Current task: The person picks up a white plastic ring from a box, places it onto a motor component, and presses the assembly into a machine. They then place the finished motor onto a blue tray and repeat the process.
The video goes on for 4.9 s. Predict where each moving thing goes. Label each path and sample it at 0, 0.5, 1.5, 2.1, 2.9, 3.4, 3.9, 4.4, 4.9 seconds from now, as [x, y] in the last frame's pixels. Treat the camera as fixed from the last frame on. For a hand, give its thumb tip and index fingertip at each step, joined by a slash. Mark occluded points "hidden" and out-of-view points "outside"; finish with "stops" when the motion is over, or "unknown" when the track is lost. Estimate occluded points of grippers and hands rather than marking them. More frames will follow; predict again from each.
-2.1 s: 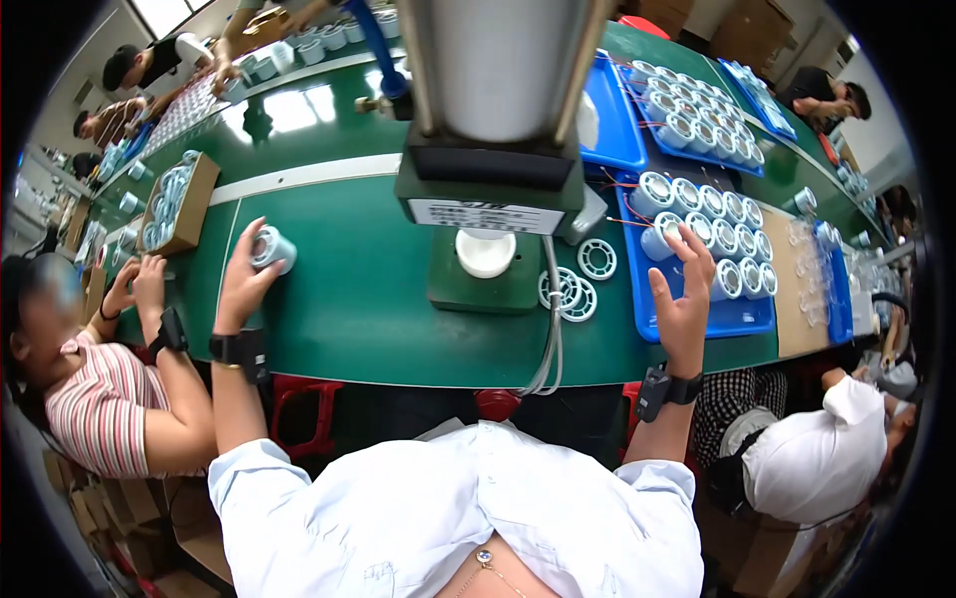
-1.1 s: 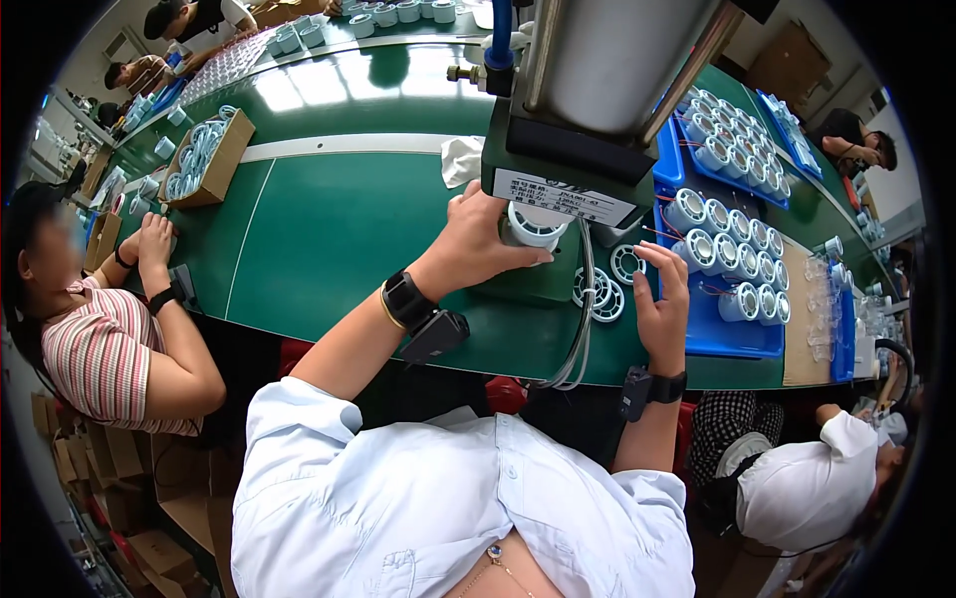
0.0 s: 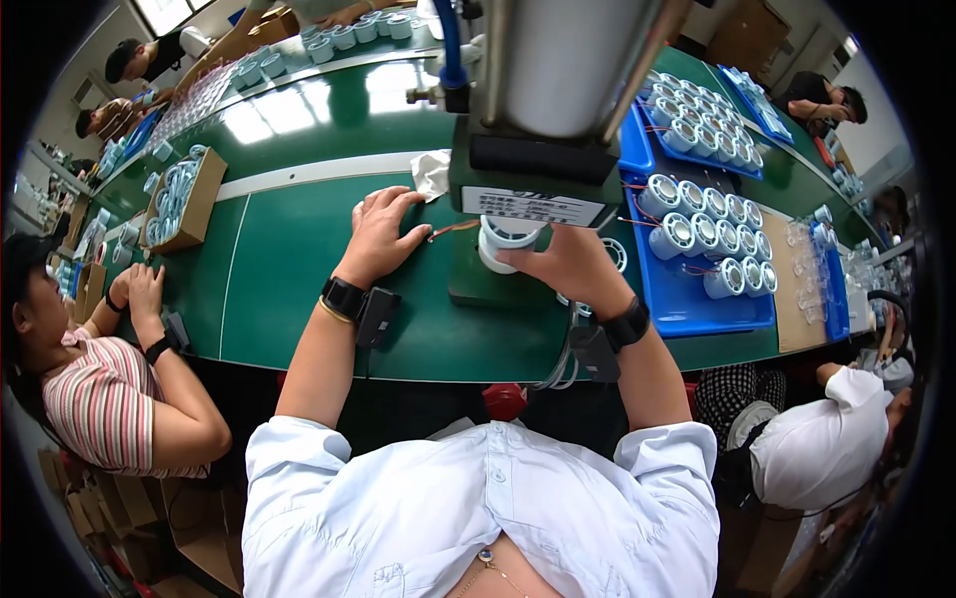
light blue motor with wires: [509, 236] [699, 272] [709, 276] stops
light blue motor with wires: [138, 290] [138, 290] [243, 239] [483, 232] [509, 237] [508, 238] [580, 239] [681, 273] [684, 267]
left hand: [423, 230]/[419, 200] [416, 231]/[408, 200] [267, 247]/[250, 227] [501, 264]/[485, 199] [393, 187]/[391, 176] [399, 215]/[393, 212] [396, 216]/[391, 214] [398, 215]/[388, 213] [407, 221]/[403, 215]
right hand: [510, 249]/[516, 209] [692, 282]/[716, 255] [636, 253]/[628, 252] [632, 254]/[624, 251] [591, 251]/[584, 220] [515, 251]/[531, 218] [569, 254]/[580, 200] [673, 292]/[696, 249] [637, 262]/[635, 238]

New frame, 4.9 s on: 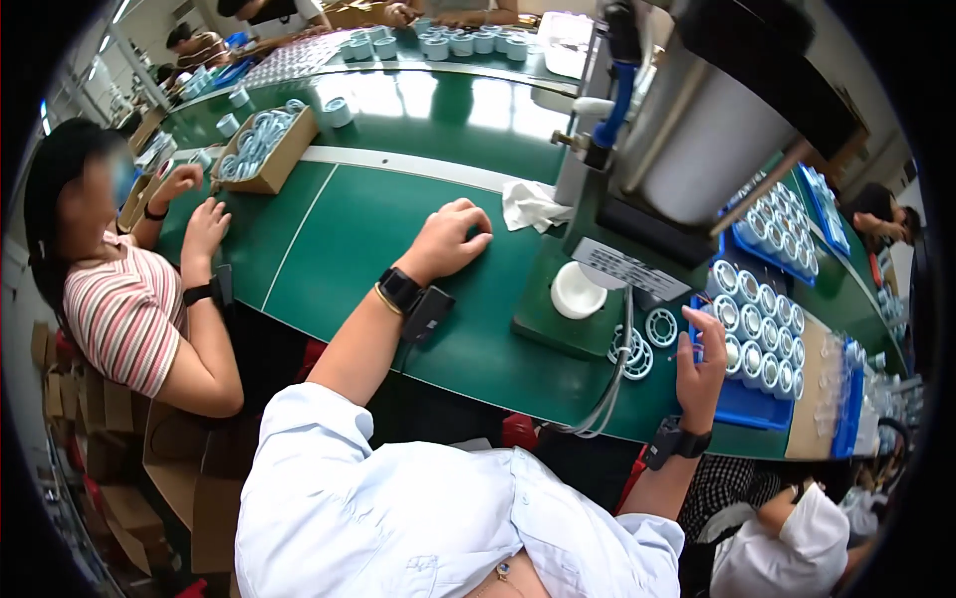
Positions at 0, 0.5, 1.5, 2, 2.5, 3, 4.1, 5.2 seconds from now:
light blue motor with wires: [215, 213] [215, 213] [572, 270] [583, 284] [576, 283] [649, 273] [782, 404] [782, 404]
light blue motor with wires: hidden hidden [207, 225] [207, 225] [207, 225] [207, 225] [207, 225] [440, 238]
left hand: [487, 239]/[484, 232] [388, 181]/[380, 166] [562, 294]/[567, 234] [564, 298]/[568, 248] [492, 233]/[487, 230] [478, 232]/[473, 231] [450, 202]/[446, 193] [464, 260]/[446, 207]
right hand: [684, 338]/[688, 315] [671, 329]/[667, 328] [670, 326]/[665, 323] [659, 307]/[660, 296] [637, 301]/[641, 275] [631, 291]/[674, 257] [694, 328]/[694, 314] [703, 328]/[699, 318]

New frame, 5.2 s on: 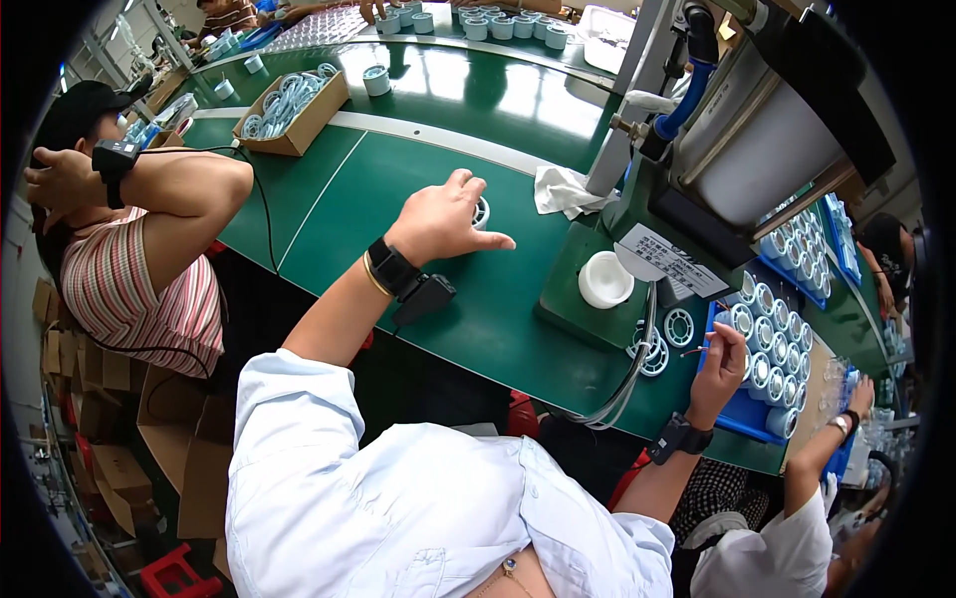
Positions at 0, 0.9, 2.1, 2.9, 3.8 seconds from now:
light blue motor with wires: [472, 212] [563, 274] [597, 280] [671, 332] [773, 413]
left hand: [489, 240]/[476, 184] [559, 294]/[573, 241] [525, 201]/[522, 191] [523, 223]/[520, 216] [514, 225]/[512, 216]
right hand: [717, 335]/[715, 325] [712, 335]/[710, 325] [661, 310]/[668, 285] [648, 345]/[685, 310] [763, 393]/[777, 382]

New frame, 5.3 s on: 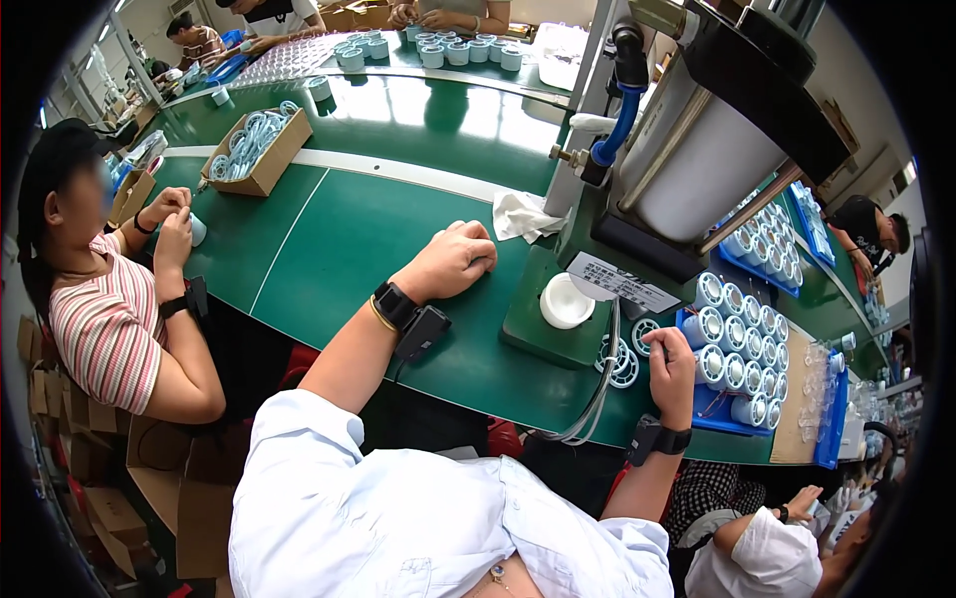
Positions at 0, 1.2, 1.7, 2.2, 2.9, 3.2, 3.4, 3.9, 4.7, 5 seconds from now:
light blue motor with wires: [194, 229] [194, 229] [194, 229] [194, 229] [194, 229] [272, 209] [322, 224] [494, 350] [543, 384] [543, 386]
white spoked plastic ring: [612, 356] [612, 356] [612, 356] [612, 356] [612, 356] [612, 356] [612, 356] [622, 355] [546, 383] [544, 384]
left hand: [484, 264]/[488, 265] [482, 269]/[487, 270] [481, 263]/[482, 263] [491, 272]/[497, 263] [345, 188]/[335, 178] [272, 220]/[268, 186] [320, 237]/[317, 200] [474, 381]/[486, 321] [528, 412]/[547, 358] [526, 408]/[547, 357]

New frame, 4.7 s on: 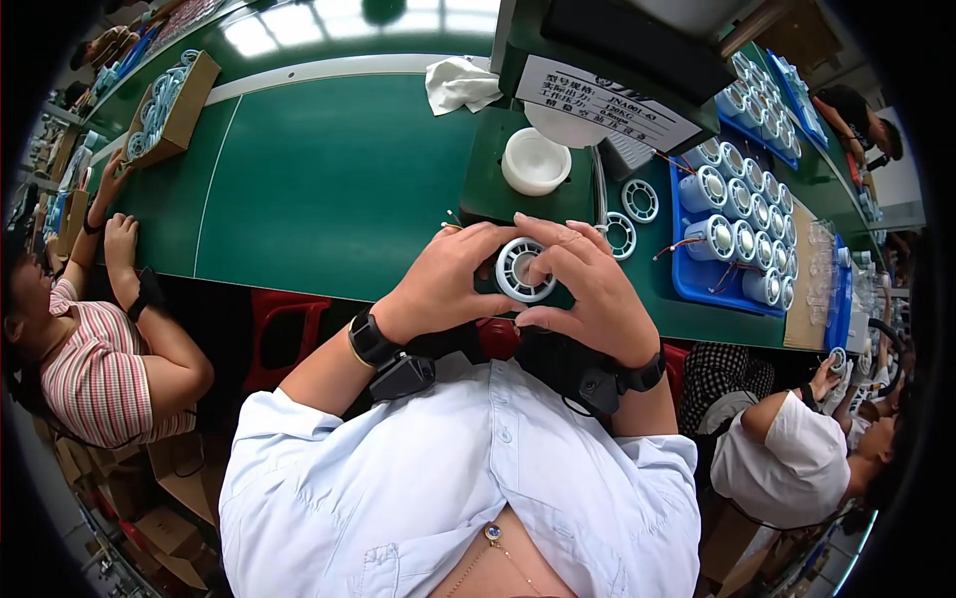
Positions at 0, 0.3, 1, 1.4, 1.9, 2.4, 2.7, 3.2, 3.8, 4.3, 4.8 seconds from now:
light blue motor with wires: [523, 271] [523, 273] [516, 268] [535, 145] [542, 157] [538, 164] [538, 164] [538, 164] [632, 208] [723, 263] [752, 277]
white spoked plastic ring: [526, 269] [524, 270] [516, 269] [533, 142] [544, 148] [542, 150] [542, 150] [542, 150] [634, 213] [732, 269] [754, 277]
left hand: [513, 307]/[523, 239] [509, 302]/[523, 238] [506, 299]/[514, 233] [538, 182]/[527, 120] [531, 184]/[523, 123] [419, 123]/[414, 105] [423, 127]/[419, 110] [417, 131]/[414, 114] [413, 132]/[412, 115] [399, 133]/[393, 117] [412, 132]/[406, 115]
right hand: [534, 304]/[534, 273] [524, 312]/[529, 270] [630, 243]/[626, 218] [661, 230]/[656, 223] [651, 200]/[654, 187] [628, 184]/[628, 173] [630, 184]/[624, 159] [623, 175]/[621, 150] [606, 213]/[653, 165] [695, 270]/[740, 251] [729, 272]/[766, 261]

